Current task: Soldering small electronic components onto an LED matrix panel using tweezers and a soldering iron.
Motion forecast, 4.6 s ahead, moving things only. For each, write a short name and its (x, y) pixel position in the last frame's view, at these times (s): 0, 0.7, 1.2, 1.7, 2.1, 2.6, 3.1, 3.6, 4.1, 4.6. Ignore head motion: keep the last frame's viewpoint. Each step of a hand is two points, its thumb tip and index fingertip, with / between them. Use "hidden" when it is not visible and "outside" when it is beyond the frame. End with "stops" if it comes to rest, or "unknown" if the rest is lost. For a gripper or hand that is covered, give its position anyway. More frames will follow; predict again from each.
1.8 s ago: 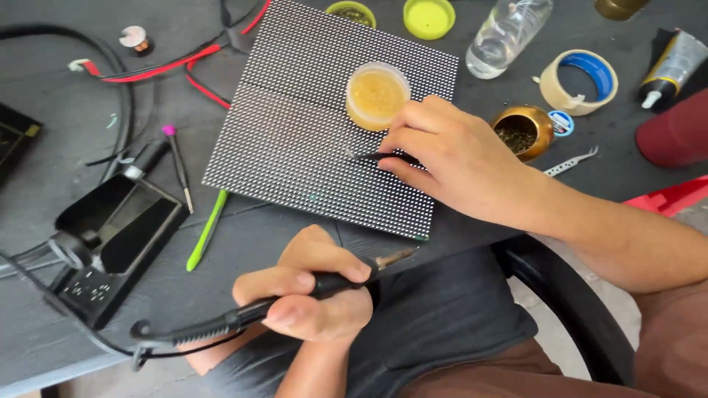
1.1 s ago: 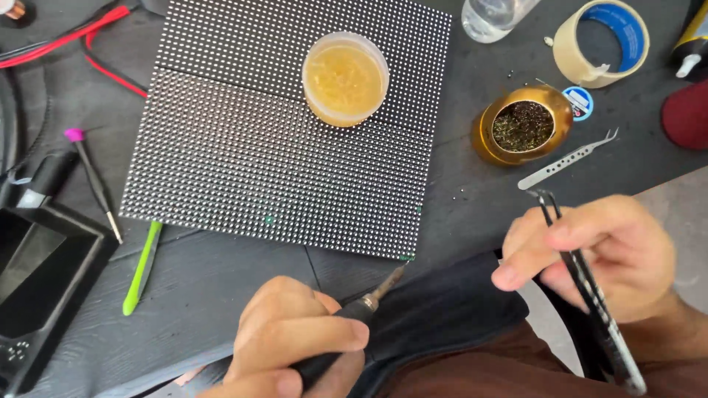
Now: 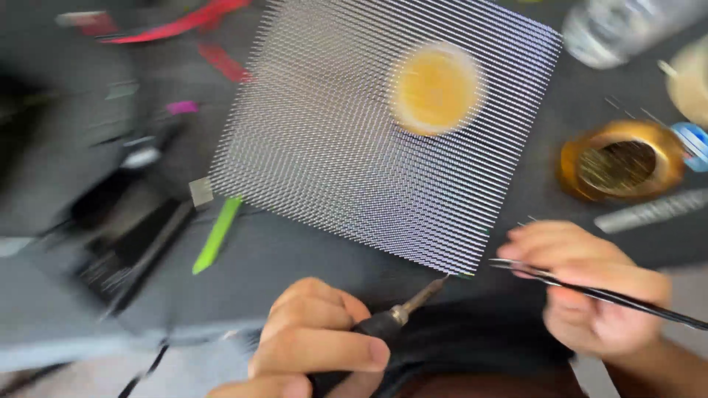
black soldering iron: (343, 359) outside (28, 248) stops
black tweezers: (597, 293) (584, 288) (539, 311) (379, 101) (416, 83) (422, 88) (421, 88) (413, 84) (403, 83) (465, 297)
left hand: (372, 348)/(322, 379) outside (296, 358)/(268, 285) (401, 90)/(411, 83) (461, 87)/(449, 73) (444, 100)/(435, 86) (443, 100)/(431, 92) (441, 97)/(427, 101) (445, 92)/(439, 87) (502, 313)/(487, 287)
right hand: (568, 298)/(573, 269) (572, 303)/(559, 268) (559, 343)/(509, 308) (513, 173)/(553, 77) (437, 146)/(486, 28) (444, 148)/(486, 36) (439, 148)/(485, 41) (440, 152)/(487, 43) (441, 153)/(482, 41) (569, 211)/(562, 185)

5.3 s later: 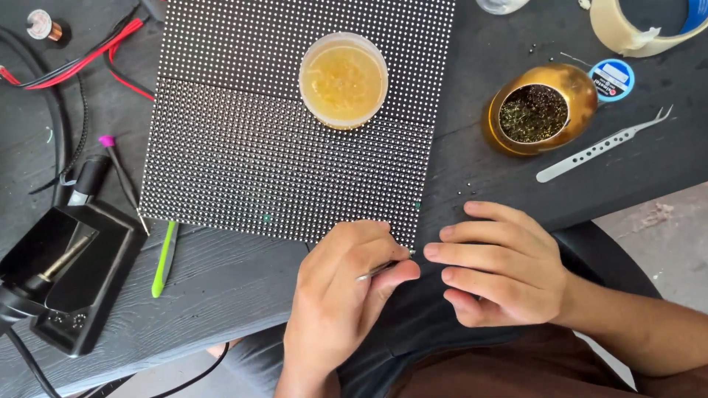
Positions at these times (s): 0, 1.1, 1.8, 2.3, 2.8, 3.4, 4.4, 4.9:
black tweezers: (382, 268) (352, 264) (355, 267) (366, 274) (358, 303) (382, 302) stops
left hand: (413, 270)/(397, 252) (377, 273)/(374, 259) (382, 276)/(379, 260) (393, 283)/(384, 260) (396, 306)/(364, 300) (414, 304)/(388, 310) (419, 315)/(380, 316) (414, 312)/(377, 317)
right hand: (449, 293)/(446, 273) (428, 297)/(423, 281) (454, 298)/(462, 289) (464, 299)/(485, 279) (499, 286)/(514, 251) (510, 278)/(521, 241) (514, 286)/(520, 242) (516, 293)/(521, 244)

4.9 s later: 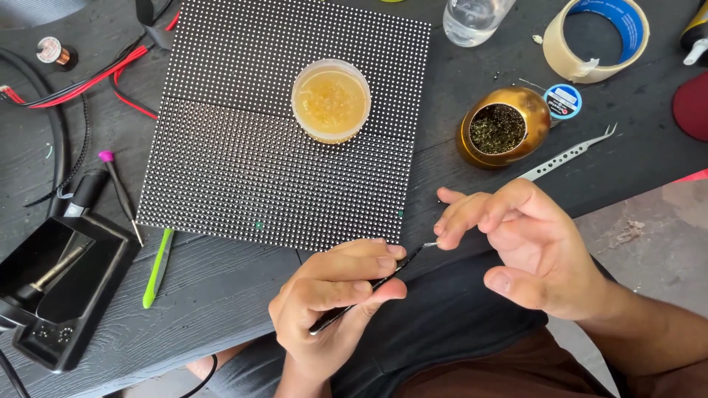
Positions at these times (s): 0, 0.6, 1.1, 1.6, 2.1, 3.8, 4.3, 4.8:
black soldering iron: (16, 304) (16, 304) (16, 304) (16, 304) (16, 304) (16, 304) (100, 342) (200, 386)
black tweezers: (368, 290) (348, 287) (355, 287) (352, 294) (343, 282) (593, 179) (550, 216) (492, 249)
left hand: (396, 295)/(362, 297) (374, 266)/(360, 284) (381, 261)/(360, 274) (382, 262)/(364, 275) (368, 261)/(351, 277) outside unknown
right hand: (486, 276)/(488, 232) (427, 291)/(429, 255) (425, 278)/(420, 249) (414, 273)/(411, 258) (421, 282)/(417, 256) (545, 200)/(541, 186) (517, 242)/(504, 226) (462, 262)/(456, 249)

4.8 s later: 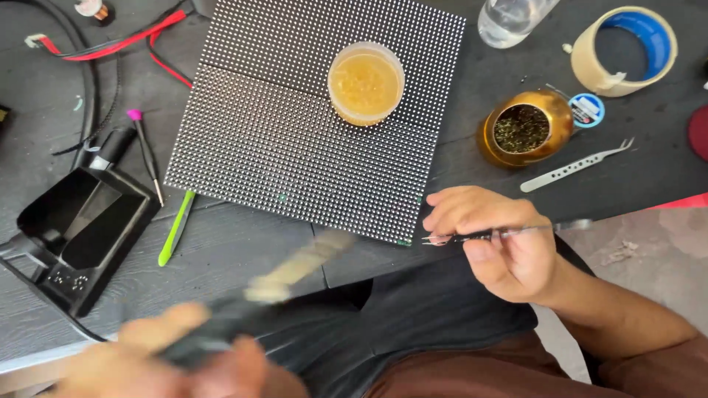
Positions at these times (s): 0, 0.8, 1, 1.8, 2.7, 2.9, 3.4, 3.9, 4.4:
black soldering iron: (205, 337) (345, 290) (350, 288) (352, 288) (399, 247) (428, 211) (433, 145) (421, 147) (366, 228)
black tweezers: (503, 232) (480, 261) (476, 260) (474, 261) outside outside outside outside outside
left hand: (240, 322)/(208, 362) (346, 276)/(355, 303) (354, 275)/(361, 300) (352, 268)/(355, 290) (461, 262)/(453, 244) (533, 214)/(537, 193) (542, 147)/(543, 125) (524, 149)/(538, 129) (452, 303)/(443, 258)
right hand: (472, 242)/(469, 229) (445, 250)/(436, 234) (440, 247)/(433, 229) (436, 246)/(431, 231) (705, 86)/(636, 88) outside/(624, 75) outside/(646, 89) outside/(652, 96) outside/(666, 84)

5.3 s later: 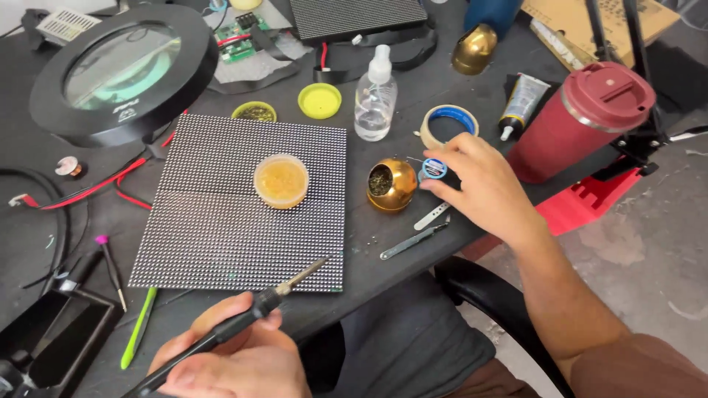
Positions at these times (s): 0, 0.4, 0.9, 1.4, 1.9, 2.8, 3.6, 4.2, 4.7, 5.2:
black soldering iron: (227, 329) (218, 327) (236, 310) (245, 305) (247, 304) (248, 302) (250, 312) (220, 321) (204, 322) (219, 317)
black tweezers: (414, 240) (414, 240) (414, 240) (414, 240) (414, 240) (414, 240) (414, 240) (414, 240) (447, 201) (431, 231)
small blue solder wire spool: (434, 169) (408, 239) (390, 268) (393, 273) (392, 273) (392, 271) (451, 164) (426, 171) stops
left hand: (176, 385)/(185, 332) (201, 333)/(208, 327) (203, 319)/(210, 310) (210, 310)/(220, 299) (213, 310)/(223, 299) (216, 311)/(224, 297) (206, 324)/(212, 315) (190, 332)/(202, 311) (169, 346)/(177, 314) (183, 335)/(198, 329)
right hand: (424, 184)/(425, 154) (387, 256)/(400, 223) (364, 269)/(372, 242) (373, 285)/(373, 250) (372, 282)/(373, 248) (370, 278)/(375, 248) (434, 159)/(439, 140) (417, 237)/(411, 222) (427, 202)/(427, 216) (405, 245)/(389, 235)

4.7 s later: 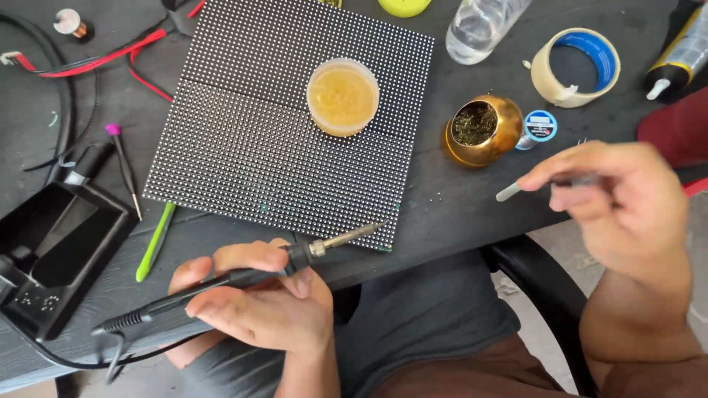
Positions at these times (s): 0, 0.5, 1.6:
black soldering iron: (238, 280) (263, 295) (320, 263)
black tweezers: (581, 180) (579, 234) (487, 199)
left hand: (193, 309)/(204, 263) (214, 321)/(233, 303) (326, 268)/(339, 292)
right hand: (554, 177)/(538, 193) (529, 241)/(503, 220) (468, 211)/(457, 206)

